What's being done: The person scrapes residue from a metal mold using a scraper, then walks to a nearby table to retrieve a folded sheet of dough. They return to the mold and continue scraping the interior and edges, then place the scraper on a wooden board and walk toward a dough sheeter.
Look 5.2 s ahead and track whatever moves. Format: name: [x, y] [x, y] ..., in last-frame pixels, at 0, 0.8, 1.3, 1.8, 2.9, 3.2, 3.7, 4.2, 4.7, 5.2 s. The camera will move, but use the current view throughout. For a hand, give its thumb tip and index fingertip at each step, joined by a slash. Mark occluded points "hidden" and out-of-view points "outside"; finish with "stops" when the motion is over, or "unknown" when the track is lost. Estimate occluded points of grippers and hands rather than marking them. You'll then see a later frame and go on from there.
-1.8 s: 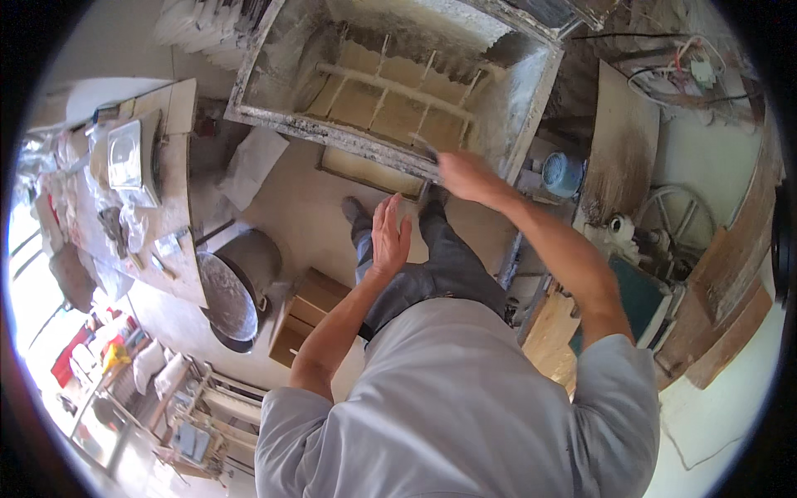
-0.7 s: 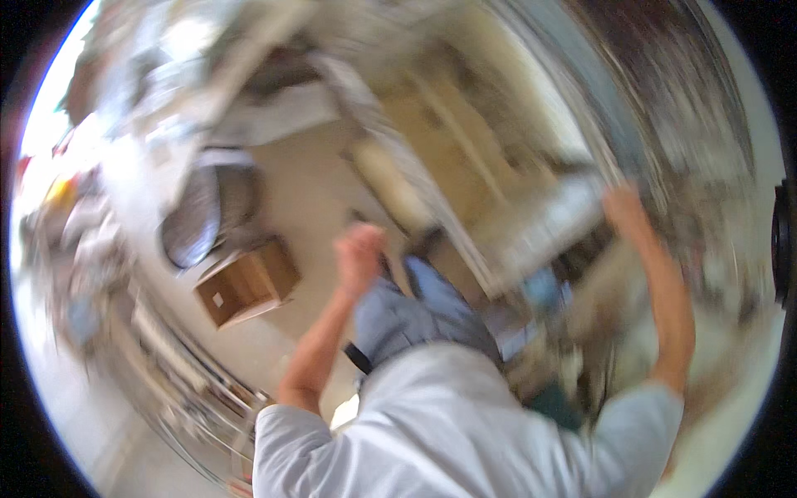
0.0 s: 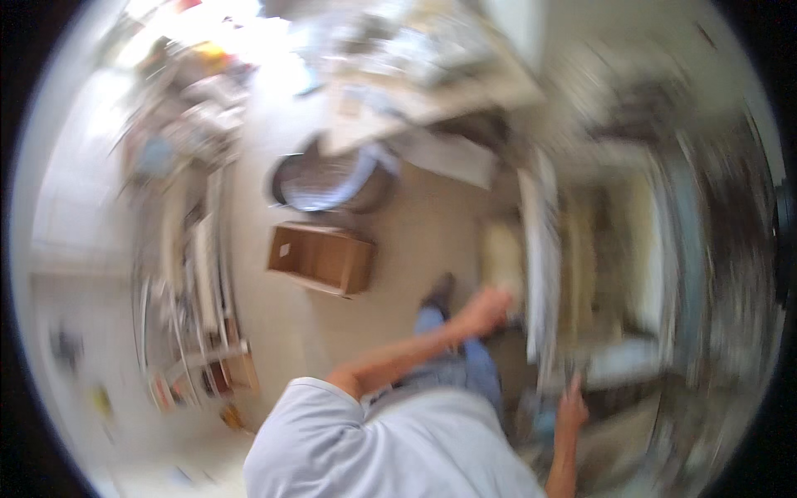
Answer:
metal scraper: [577, 370] [401, 474] [427, 445] [441, 353] hidden hidden hidden hidden hidden hidden
left hand: [510, 309]/[501, 311] [439, 465]/[425, 461] [396, 460]/[401, 464] [385, 425]/[379, 426] outside outside outside outside outside outside
right hand: [565, 395]/[579, 377] [386, 466]/[391, 478] [411, 442]/[426, 451] [417, 360]/[439, 363] outside outside outside outside outside outside

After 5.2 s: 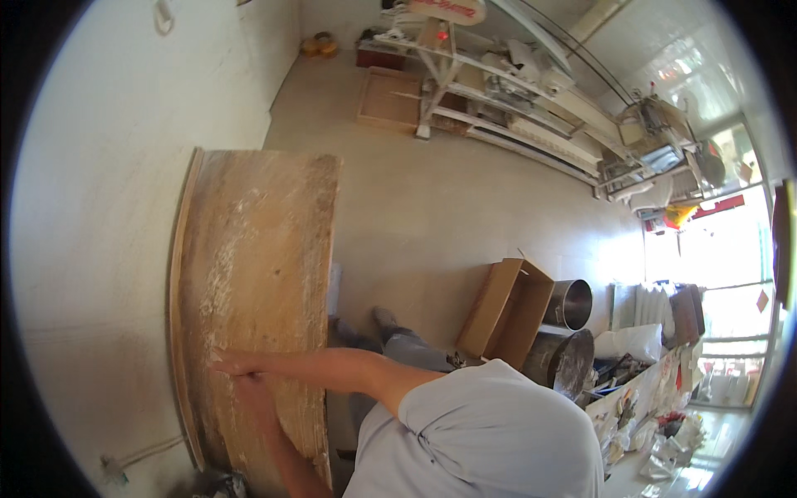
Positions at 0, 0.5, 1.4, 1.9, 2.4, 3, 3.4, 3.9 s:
left hand: [243, 366]/[232, 357] [240, 349]/[225, 325] [216, 328]/[216, 325] [239, 306]/[245, 304] [354, 332]/[348, 330] [445, 152]/[446, 154] [545, 128]/[544, 131] [546, 169]/[542, 174]
right hand: [217, 375]/[219, 375] [216, 325]/[216, 330] [232, 349]/[221, 340] [261, 311]/[258, 305] [528, 268]/[527, 271] [545, 275]/[542, 278] [560, 269]/[557, 270] [633, 218]/[630, 221]

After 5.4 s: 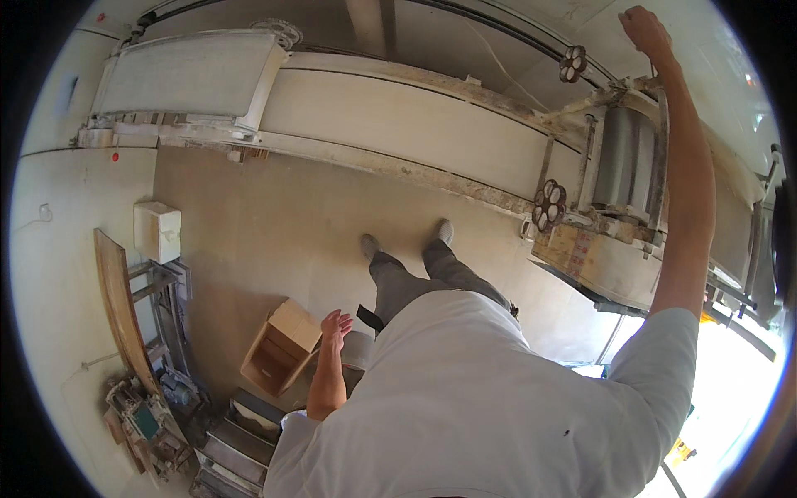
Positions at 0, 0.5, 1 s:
left hand: [337, 312]/[340, 309] [330, 306]/[332, 300] [351, 225]/[346, 217]
right hand: [621, 17]/[632, 20] outside [369, 254]/[373, 251]

